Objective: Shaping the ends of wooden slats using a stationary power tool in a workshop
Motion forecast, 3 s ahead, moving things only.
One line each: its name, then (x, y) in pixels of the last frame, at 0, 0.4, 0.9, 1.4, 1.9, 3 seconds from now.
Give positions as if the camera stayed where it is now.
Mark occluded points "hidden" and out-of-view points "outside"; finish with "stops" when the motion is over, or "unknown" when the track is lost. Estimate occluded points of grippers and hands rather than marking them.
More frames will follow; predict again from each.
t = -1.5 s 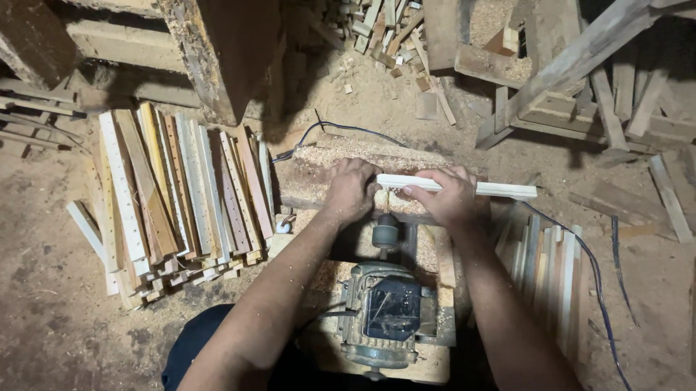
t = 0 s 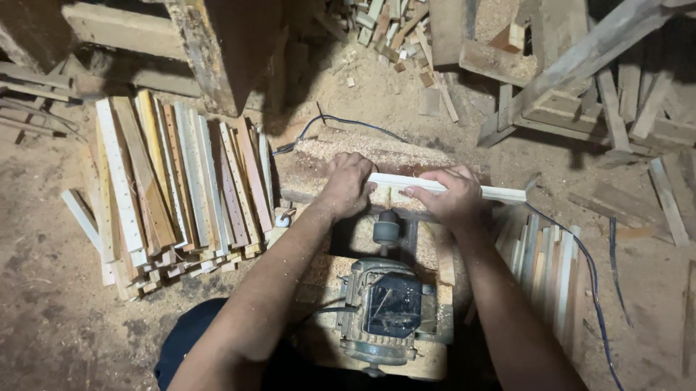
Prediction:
pale wooden slat: (444, 187) (431, 182) (431, 183) (417, 180) (416, 182) (403, 176)

